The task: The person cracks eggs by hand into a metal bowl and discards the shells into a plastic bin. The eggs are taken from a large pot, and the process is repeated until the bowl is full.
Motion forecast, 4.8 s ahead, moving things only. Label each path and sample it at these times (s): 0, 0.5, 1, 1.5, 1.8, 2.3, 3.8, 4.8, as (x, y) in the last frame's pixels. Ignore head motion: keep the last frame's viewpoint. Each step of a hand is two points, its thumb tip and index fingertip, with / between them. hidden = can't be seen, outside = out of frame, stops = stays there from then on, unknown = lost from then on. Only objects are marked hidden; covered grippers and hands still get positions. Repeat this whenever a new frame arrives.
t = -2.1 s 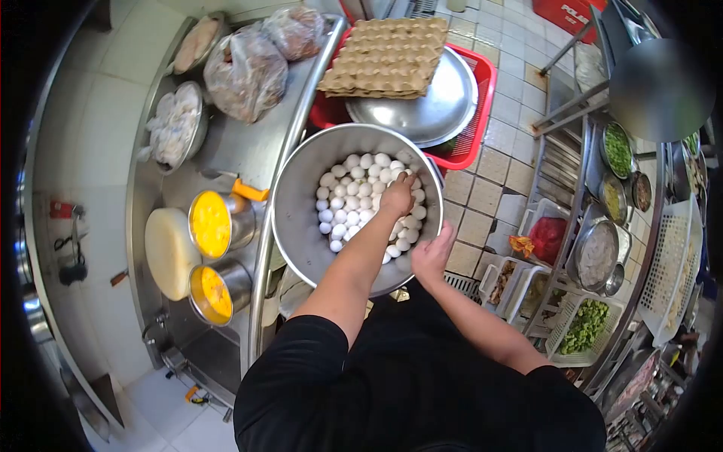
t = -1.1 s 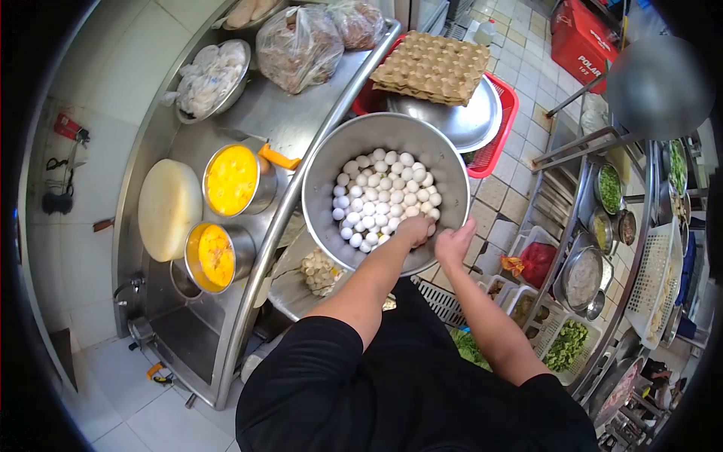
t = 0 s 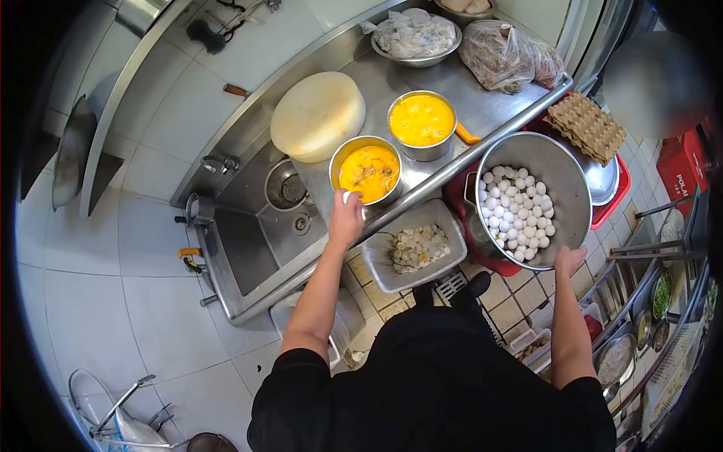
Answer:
white egg: (347, 197) (351, 169) (347, 156) (342, 152) (377, 189) hidden hidden hidden
white egg: hidden hidden hidden hidden hidden hidden (346, 181) (344, 139)
left hand: (357, 199)/(358, 191) (356, 171)/(356, 162) (351, 162)/(355, 151) (348, 161)/(350, 139) (380, 189)/(377, 170) (511, 237)/(513, 230) (366, 190)/(364, 178) (351, 159)/(357, 143)

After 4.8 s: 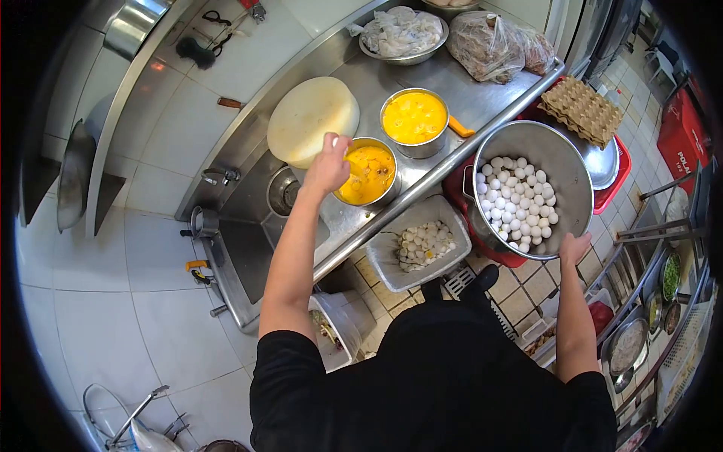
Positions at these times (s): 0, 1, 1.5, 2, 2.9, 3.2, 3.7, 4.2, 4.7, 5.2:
white egg: hidden hidden hidden (378, 173) (347, 161) (339, 142) hidden hidden hidden hidden
left hand: (345, 162)/(351, 146) (524, 208)/(523, 202) (511, 227)/(510, 218) (396, 181)/(397, 168) (349, 170)/(353, 155) (343, 158)/(348, 134) (430, 231)/(440, 223) (549, 205)/(551, 188) (548, 198)/(547, 186) (410, 182)/(408, 169)

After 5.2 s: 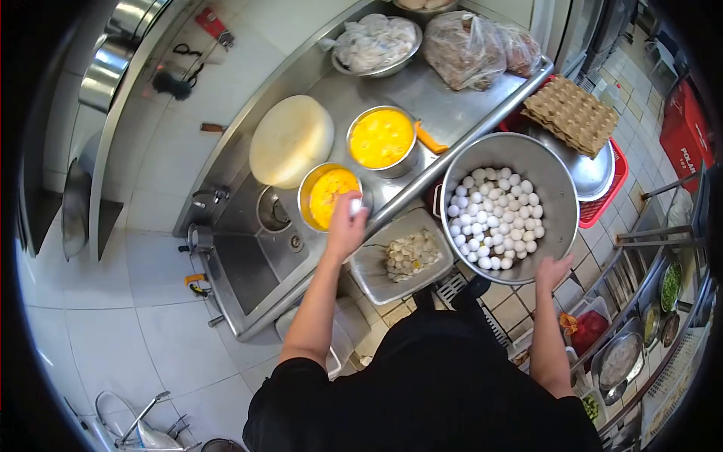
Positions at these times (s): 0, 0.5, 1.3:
white egg: (355, 206) (300, 222) (294, 182)
left hand: (370, 211)/(367, 198) (317, 223)/(314, 219) (303, 198)/(306, 181)

